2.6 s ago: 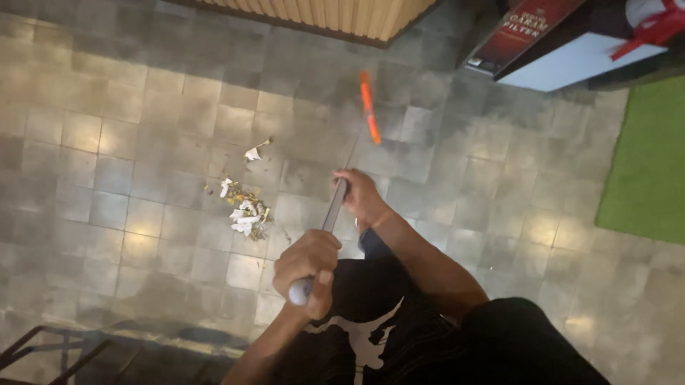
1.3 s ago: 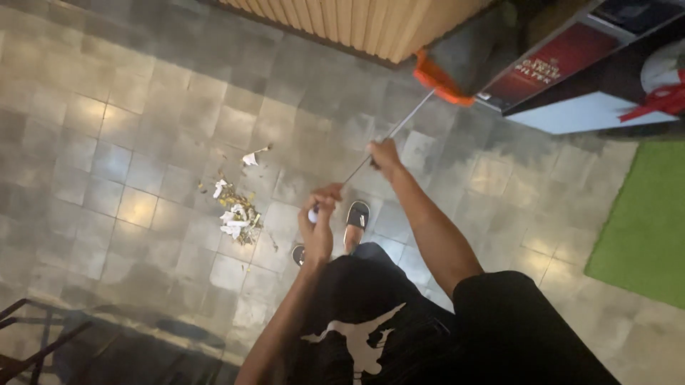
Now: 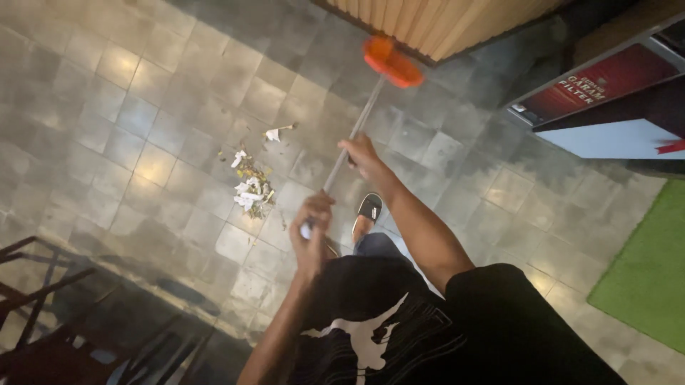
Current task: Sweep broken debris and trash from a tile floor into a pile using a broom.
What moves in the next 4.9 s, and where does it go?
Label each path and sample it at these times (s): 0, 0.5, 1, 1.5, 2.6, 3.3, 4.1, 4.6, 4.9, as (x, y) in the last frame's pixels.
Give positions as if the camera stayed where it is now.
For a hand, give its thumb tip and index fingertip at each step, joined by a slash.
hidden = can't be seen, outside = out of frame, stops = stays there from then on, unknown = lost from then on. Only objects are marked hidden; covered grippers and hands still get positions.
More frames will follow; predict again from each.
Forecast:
broom with orange head and pale blue handle: (359, 126) (380, 167) (301, 158) (339, 181) (189, 133) (176, 59) (164, 85) (97, 86) (103, 110)
left hand: (323, 214)/(321, 221) (333, 255)/(335, 263) (303, 240)/(299, 251) (249, 239)/(270, 247) (81, 244)/(93, 251) (115, 89)/(121, 102) (47, 86)/(76, 95) (92, 72)/(94, 86) (129, 112)/(112, 118)
right hand: (341, 139)/(351, 137) (376, 157)/(380, 155) (302, 154)/(305, 157) (348, 171)/(352, 174) (235, 137)/(240, 140) (208, 71)/(212, 73) (205, 102)/(207, 100) (137, 97)/(143, 98) (140, 115)/(142, 110)

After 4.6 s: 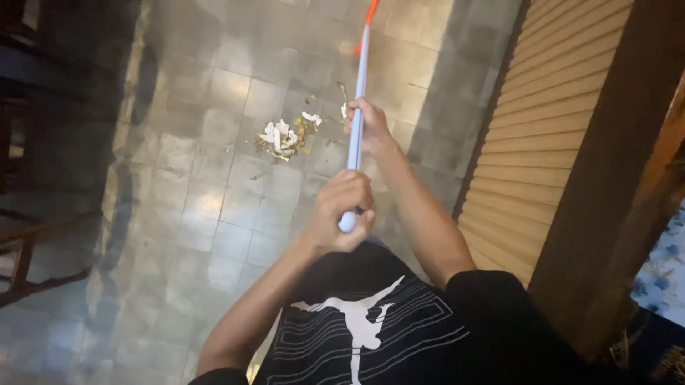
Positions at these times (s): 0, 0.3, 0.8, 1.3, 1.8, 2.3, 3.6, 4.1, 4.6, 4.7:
broom with orange head and pale blue handle: (358, 115) (335, 138) (259, 208) (238, 274) (230, 288) (284, 192) (387, 87) (427, 39) (409, 92) (424, 72)
pile of crumpled paper and leaf debris: (286, 136) (286, 136) (286, 136) (286, 136) (286, 136) (286, 136) (285, 65) (311, 20) stops
left hand: (372, 213)/(360, 213) (343, 251)/(334, 246) (316, 308)/(306, 297) (278, 270)/(277, 261) (276, 250)/(254, 240) (315, 178)/(301, 162) (411, 88)/(406, 76) (458, 48)/(449, 33) (426, 97)/(422, 87) (439, 82)/(435, 70)
right hand: (353, 101)/(354, 107) (337, 120)/(342, 121) (277, 193)/(281, 199) (277, 246)/(266, 248) (259, 231)/(272, 241) (317, 152)/(333, 164) (462, 26)/(480, 39) outside (493, 25)/(512, 40) (505, 26)/(523, 45)

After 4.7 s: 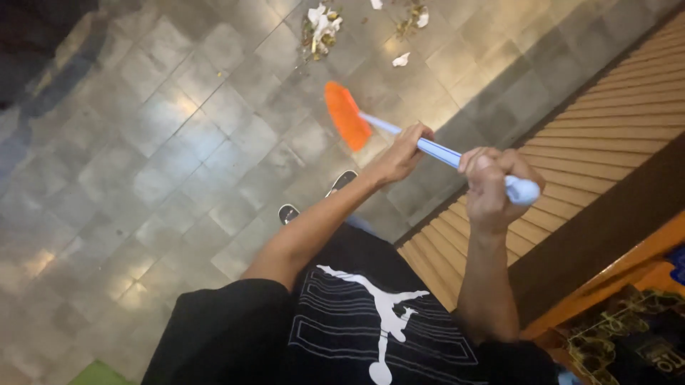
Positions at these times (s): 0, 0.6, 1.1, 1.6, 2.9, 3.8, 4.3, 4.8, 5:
broom with orange head and pale blue handle: (412, 139) (454, 135) (299, 124) (347, 35) (249, 0) outside outside outside outside
pile of crumpled paper and leaf debris: (351, 28) (351, 28) (351, 28) outside outside outside outside outside outside
small white paper scrap: (401, 60) (496, 42) (506, 43) stops
left hand: (426, 149)/(429, 137) (457, 144)/(455, 129) (323, 127)/(319, 120) (376, 63)/(374, 55) (302, 32)/(293, 21) (302, 5)/outside outside outside outside
right hand: (487, 159)/(491, 184) (641, 179)/(637, 190) (387, 97)/(393, 116) (369, 74)/(368, 89) outside/(250, 24) outside outside outside outside

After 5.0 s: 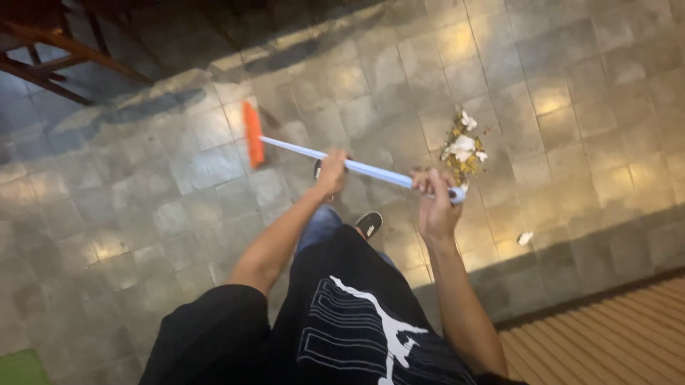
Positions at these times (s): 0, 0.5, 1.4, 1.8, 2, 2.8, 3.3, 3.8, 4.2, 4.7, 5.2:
broom with orange head and pale blue handle: (340, 161) (411, 99) (357, 56) (411, 20) (381, 2) outside (506, 14) outside outside outside outside
left hand: (345, 165)/(350, 159) (426, 116)/(428, 111) (369, 86)/(375, 81) (404, 59)/(411, 48) (377, 40)/(383, 28) (546, 15)/(556, 6) (467, 63)/(478, 56) (537, 18)/(557, 4) outside outside outside
right hand: (436, 173)/(437, 188) (402, 144)/(407, 155) (407, 64)/(400, 69) (543, 20)/(511, 45) outside/(485, 4) outside outside outside outside outside (463, 22)/(461, 23)

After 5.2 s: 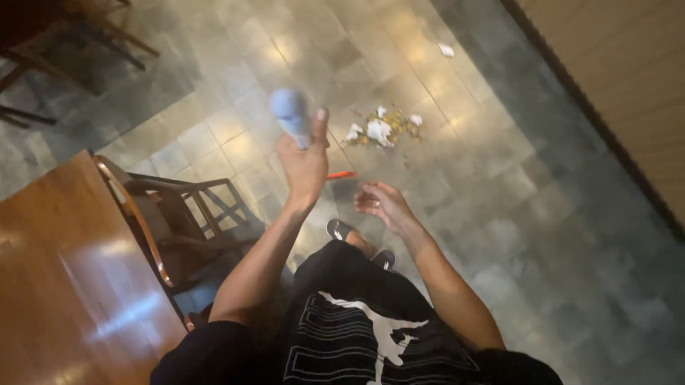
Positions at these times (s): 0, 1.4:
broom with orange head and pale blue handle: (308, 144) (302, 127)
left hand: (325, 118)/(326, 142) (240, 104)/(235, 125)
right hand: (369, 185)/(363, 185) (324, 129)/(323, 133)

